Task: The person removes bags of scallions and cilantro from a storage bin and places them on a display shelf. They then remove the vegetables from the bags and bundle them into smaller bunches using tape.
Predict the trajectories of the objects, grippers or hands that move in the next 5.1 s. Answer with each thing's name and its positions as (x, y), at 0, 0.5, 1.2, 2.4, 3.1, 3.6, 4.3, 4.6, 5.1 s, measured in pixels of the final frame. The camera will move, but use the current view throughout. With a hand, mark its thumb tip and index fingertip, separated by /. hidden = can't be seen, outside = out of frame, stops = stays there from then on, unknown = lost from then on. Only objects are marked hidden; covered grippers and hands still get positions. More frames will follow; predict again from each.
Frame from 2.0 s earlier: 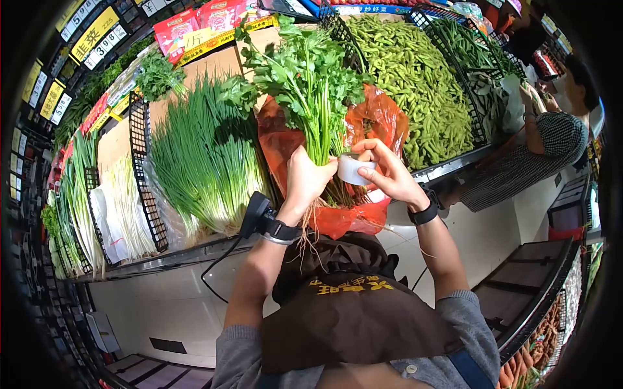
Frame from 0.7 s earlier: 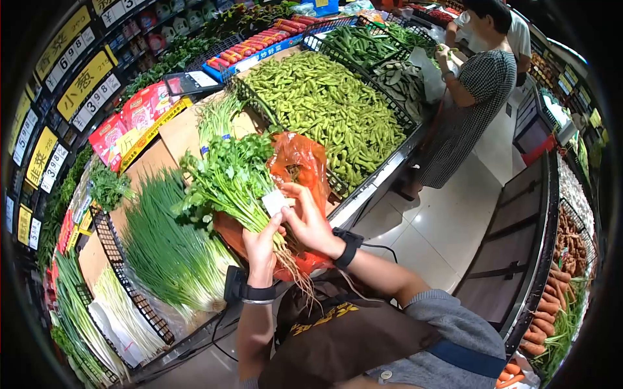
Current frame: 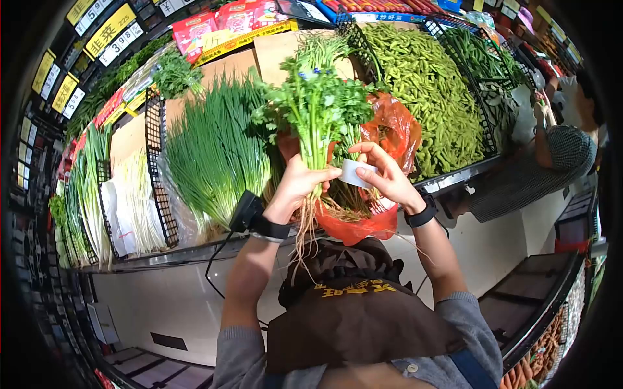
cilantro bunch with roots: (314, 131) (356, 128) (309, 123) (354, 146) (342, 142) (349, 141) (350, 133) (348, 133) (345, 134)
tape roll: (357, 174) (359, 171) (351, 173) (368, 178) (357, 188) (361, 191) (358, 187) stops
left hand: (337, 170)/(334, 160) (326, 174)/(321, 156) (313, 157)/(316, 141) (334, 213)/(329, 210) (321, 197)/(317, 193) (328, 190)/(322, 185) (329, 172)/(324, 166) (331, 182)/(324, 181) (325, 193)/(318, 188)
right hand: (359, 171)/(354, 153) (341, 164)/(347, 166) (333, 154)/(339, 150) (353, 163)/(351, 169) (333, 181)/(339, 183) (339, 179)/(344, 183) (339, 174)/(342, 180) (336, 176)/(340, 182) (337, 164)/(340, 179)

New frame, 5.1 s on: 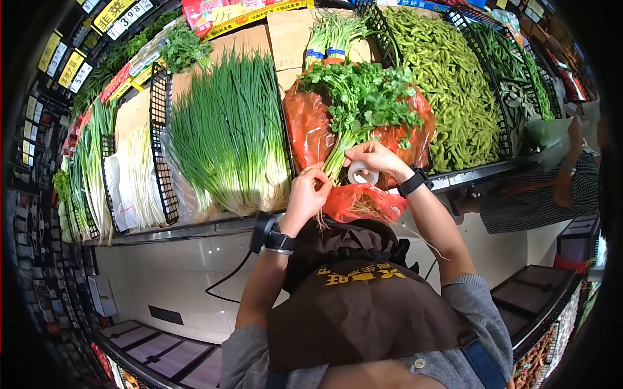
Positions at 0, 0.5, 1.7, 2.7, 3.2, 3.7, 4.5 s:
cilantro bunch with roots: (356, 119) (344, 111) (105, 75) (153, 45) (166, 52) (163, 41) (163, 41)
tape roll: (363, 174) (363, 165) (257, 86) (184, 51) (200, 58) (372, 23) (466, 138)
cilantro bunch with long roots: hidden hidden hidden hidden hidden (293, 80) (362, 125)
small taped cilantro bunch: (186, 50) (186, 50) (186, 50) (166, 28) (182, 35) stops
left hand: (330, 179)/(324, 174) (338, 155)/(333, 151) (117, 106)/(130, 97) (163, 50)/(157, 47) (175, 62)/(169, 63) (204, 54)/(211, 44) (353, 170)/(343, 175)
right hand: (346, 150)/(347, 165) (347, 146)/(342, 151) (234, 71)/(237, 74) (167, 48)/(176, 41) (184, 55)/(198, 49) (349, 3)/outside (374, 167)/(386, 163)

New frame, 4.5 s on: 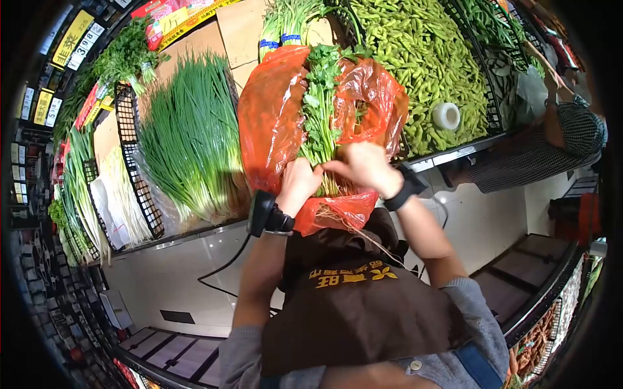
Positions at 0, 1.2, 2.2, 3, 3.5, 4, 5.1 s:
red plastic bag: (321, 136) (316, 138) (320, 134) (310, 140) (317, 132) (322, 132) (308, 123)
cilantro bunch with long roots: (320, 117) (309, 117) (285, 104) (289, 121) (272, 112) (279, 80) (333, 122)
left hand: (318, 167)/(307, 173) (320, 152)/(322, 152) (286, 121)/(298, 126) (283, 145)/(290, 144) (247, 155)/(263, 133) (266, 82)/(291, 111) (341, 162)/(353, 160)
right hand: (336, 163)/(352, 156) (330, 171)/(329, 164) (354, 107)/(354, 104) (312, 38)/(315, 38) (359, 34)/(361, 34) (315, 38)/(315, 40) (311, 243)/(307, 236)

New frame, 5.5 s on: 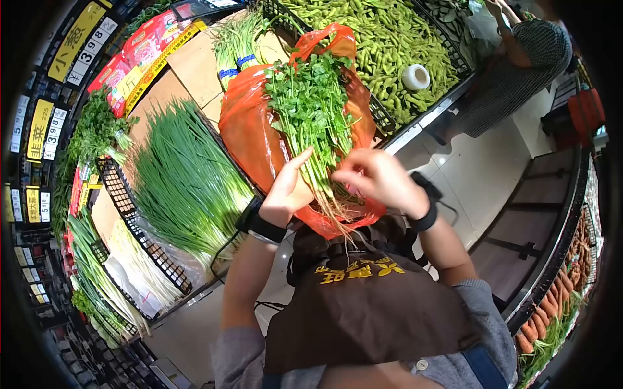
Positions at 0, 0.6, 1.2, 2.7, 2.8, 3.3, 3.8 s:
cilantro bunch with long roots: (311, 131) (322, 127) (300, 140) (295, 138) (287, 140) stops
left hand: (309, 148)/(327, 150) (318, 148)/(333, 147) (305, 149)/(310, 149) (297, 145)/(308, 143) (287, 147)/(297, 147) (291, 144)/(299, 146) (291, 144)/(295, 147)
right hand: (340, 177)/(350, 176) (343, 183)/(351, 183) (326, 162)/(341, 159) (347, 146)/(357, 143) (357, 129)/(360, 134) (312, 167)/(324, 162) (325, 160)/(319, 154)

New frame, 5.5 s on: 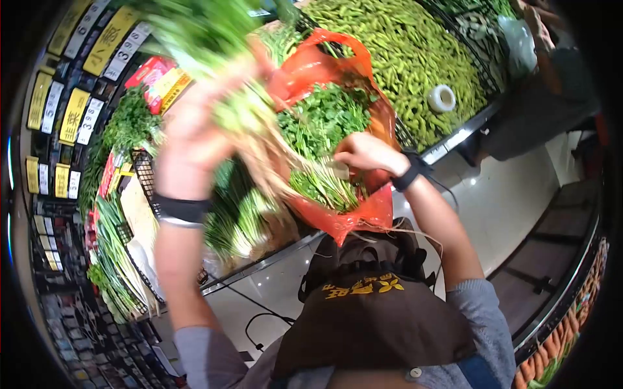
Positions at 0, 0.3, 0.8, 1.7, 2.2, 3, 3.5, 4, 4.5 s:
cilantro bunch with long roots: (224, 63) (293, 141) (288, 152) (313, 117) (310, 111) (313, 124) (319, 124) (293, 106) (188, 86)
left hand: (234, 71)/(252, 61) (300, 151)/(311, 143) (298, 178)/(306, 168) (327, 151)/(331, 133) (322, 116)/(332, 112) (329, 141)/(334, 126) (340, 137)/(345, 135) (323, 125)/(323, 117) (159, 94)/(166, 90)
right hand: (337, 157)/(342, 157) (341, 151)/(341, 150) (318, 140)/(330, 142) (309, 133)/(311, 126) (351, 151)/(353, 144) (339, 162)/(347, 163) (338, 176)/(354, 167) (370, 158)/(375, 154) (433, 99)/(435, 81)

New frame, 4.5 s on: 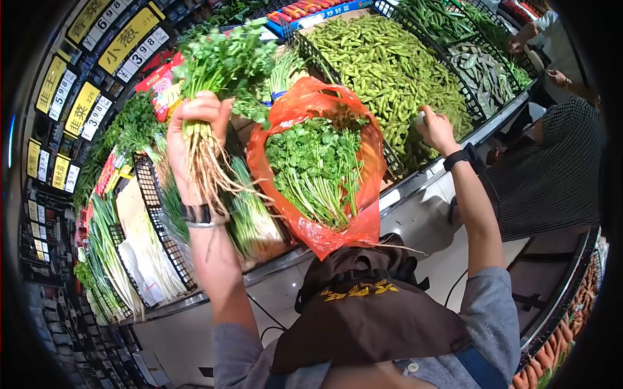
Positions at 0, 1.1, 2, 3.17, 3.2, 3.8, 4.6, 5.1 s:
tape roll: (421, 121) (352, 187) (349, 209) (353, 197) (350, 199) (345, 184) (345, 184) (363, 179)
cilantro bunch with long roots: (209, 97) (319, 152) (332, 157) (317, 152) (318, 152) (310, 155) (299, 146) (315, 153)
left hand: (184, 100)/(190, 98) (335, 182)/(334, 178) (308, 158)/(336, 176) (320, 190)/(330, 190) (321, 189)/(333, 189) (333, 181)/(327, 176) (308, 181)/(317, 185) (349, 182)/(333, 169)
right hand: (420, 125)/(422, 109) (335, 172)/(339, 176) (341, 182)/(334, 188) (332, 178)/(332, 189) (332, 179)/(330, 191) (323, 164)/(333, 176) (329, 162)/(322, 169) (333, 171)/(348, 174)

